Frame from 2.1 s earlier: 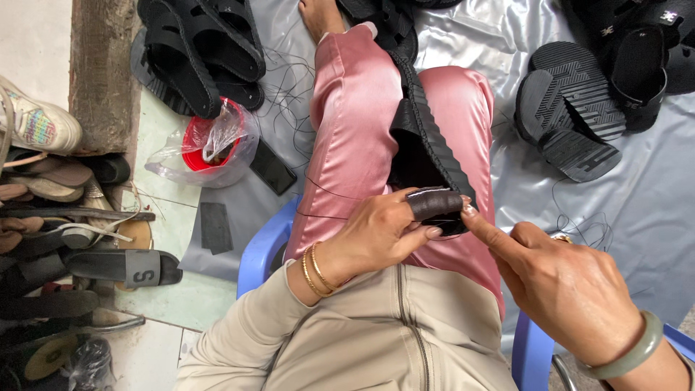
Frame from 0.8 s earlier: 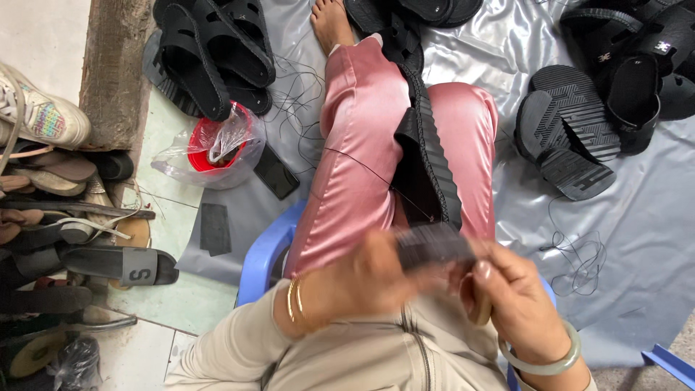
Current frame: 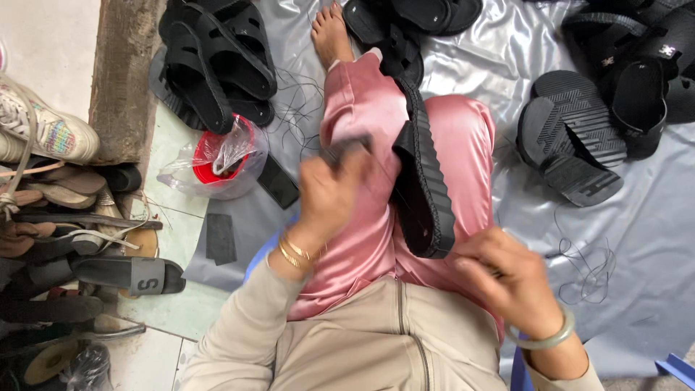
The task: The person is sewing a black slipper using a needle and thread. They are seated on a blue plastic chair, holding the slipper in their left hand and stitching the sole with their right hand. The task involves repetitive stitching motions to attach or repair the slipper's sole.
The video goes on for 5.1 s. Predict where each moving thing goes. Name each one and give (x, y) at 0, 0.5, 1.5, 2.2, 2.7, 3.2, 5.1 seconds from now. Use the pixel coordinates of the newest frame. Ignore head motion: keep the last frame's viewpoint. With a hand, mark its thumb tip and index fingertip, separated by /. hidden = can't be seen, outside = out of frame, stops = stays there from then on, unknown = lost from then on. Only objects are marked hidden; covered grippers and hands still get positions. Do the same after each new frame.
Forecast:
wooden-handled sewing needle (awl): (491, 272) (543, 301) (453, 241) (446, 250) (437, 243) hidden hidden
black sewing thread: (389, 185) (479, 256) (324, 216) (317, 220) (336, 220) (490, 267) (364, 227)
left hand: (360, 145)/(365, 176) (317, 100)/(343, 98) (440, 262)/(418, 212) (399, 246)/(390, 240) (421, 256)/(411, 244) (436, 255)/(429, 236) (324, 213)/(324, 200)
right hand: (467, 261)/(464, 258) (560, 264)/(553, 291) (502, 281)/(467, 233) (464, 283)/(456, 249) (460, 270)/(446, 236) (562, 321)/(529, 265) unknown

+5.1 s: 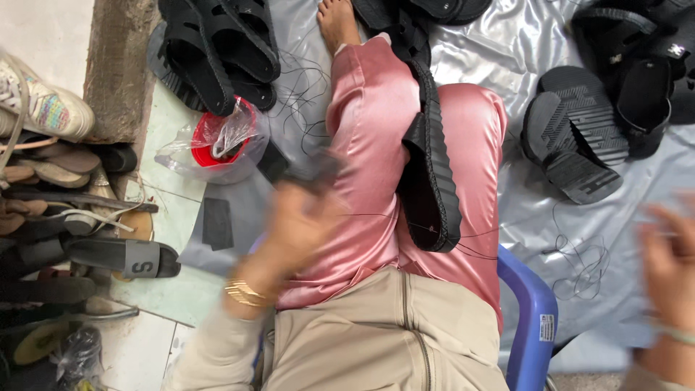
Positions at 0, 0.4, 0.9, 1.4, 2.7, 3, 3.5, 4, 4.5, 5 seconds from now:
black slipper with stitched sole: (430, 165) (430, 165) (430, 165) (430, 165) (435, 129) (436, 131) (432, 127) (432, 123) (425, 129) (431, 129)
wooden-handled sewing needle (awl): hidden (536, 254) (585, 261) hidden (459, 167) (470, 236) (451, 232) (452, 226) (440, 227) (436, 232)
black sewing thread: (375, 215) (394, 186) (477, 239) (317, 196) (370, 214) (332, 202) (330, 203) (332, 199) (414, 242) (420, 235)
left hand: (335, 200)/(335, 187) (351, 150)/(358, 167) (362, 181)/(361, 175) (174, 151)/(160, 144) (346, 214)/(332, 190) (437, 249)/(414, 214) (437, 249)/(414, 211) (441, 237)/(422, 208) (413, 269)/(407, 254) (417, 250)/(426, 208)

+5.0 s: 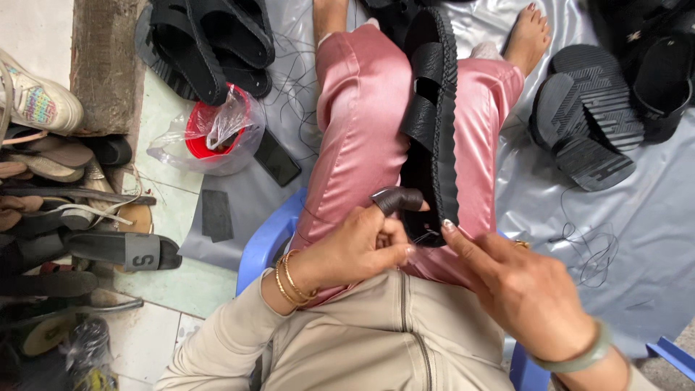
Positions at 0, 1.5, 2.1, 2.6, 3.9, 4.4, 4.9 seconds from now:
wooden-handled sewing needle (awl): (437, 234) hidden (557, 239) hidden (448, 225) (451, 234) (433, 224)
black sewing thread: (419, 239) (514, 225) (376, 165) (473, 227) (320, 199) (317, 200) (335, 201)
left hand: (416, 255)/(426, 209) (398, 242)/(394, 222) (281, 72)/(306, 63) (440, 237)/(417, 240) (435, 250)/(409, 212) (414, 230)/(422, 224) (424, 244)/(431, 173)
right hand: (466, 267)/(448, 227) (598, 256)/(603, 219) (520, 240)/(515, 267) (529, 234)/(528, 247) (457, 249)/(466, 239) (453, 251)/(448, 215) (458, 251)/(445, 215)

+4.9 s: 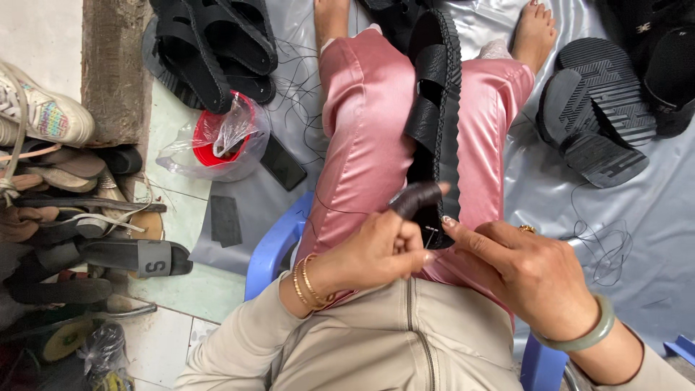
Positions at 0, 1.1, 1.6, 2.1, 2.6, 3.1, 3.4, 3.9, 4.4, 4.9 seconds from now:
wooden-handled sewing needle (awl): (437, 230) (490, 279) (509, 263) (528, 248) (547, 234) (567, 261) (508, 245) (451, 229) stops
black sewing thread: (339, 211) (386, 178) (417, 224) (371, 200) (384, 184) (463, 240) (341, 206) (326, 205) stops
left hand: (428, 251)/(434, 180) (405, 236)/(428, 225) (445, 315)/(463, 291) (262, 173)/(259, 145) (293, 156)/(337, 150) (445, 241)/(452, 201) (254, 176)/(246, 171) (437, 257)/(412, 215) (440, 252)/(413, 216) (434, 261)/(416, 221)
right hand: (463, 257)/(448, 222) (461, 266)/(461, 267) (467, 281)/(420, 254) (682, 208)/(684, 189) (528, 242)/(531, 257) (531, 259)/(519, 279) (515, 241)/(502, 203) (500, 258)/(469, 231) (511, 255)/(466, 231) (455, 259)/(460, 232)

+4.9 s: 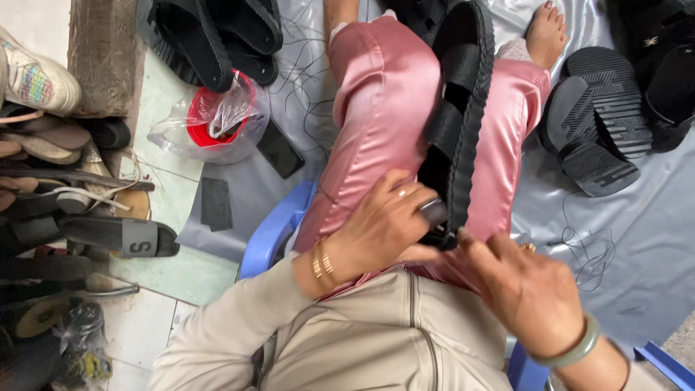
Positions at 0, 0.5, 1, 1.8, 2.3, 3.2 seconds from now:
wooden-handled sewing needle (awl): (456, 235) (458, 244) (460, 238) (495, 265) (498, 257) (483, 309)
black sewing thread: (330, 199) (333, 205) (329, 222) (351, 183) (358, 187) (379, 198)
left hand: (439, 262)/(423, 221) (419, 234)/(425, 225) (433, 253)/(436, 226) (412, 233)/(433, 210) (430, 233)/(454, 212) (464, 292)/(485, 264)
right hand: (458, 261)/(466, 234) (469, 254)/(474, 254) (497, 279)/(468, 234) (463, 252)/(465, 260) (494, 251)/(482, 247) (479, 295)/(436, 256)

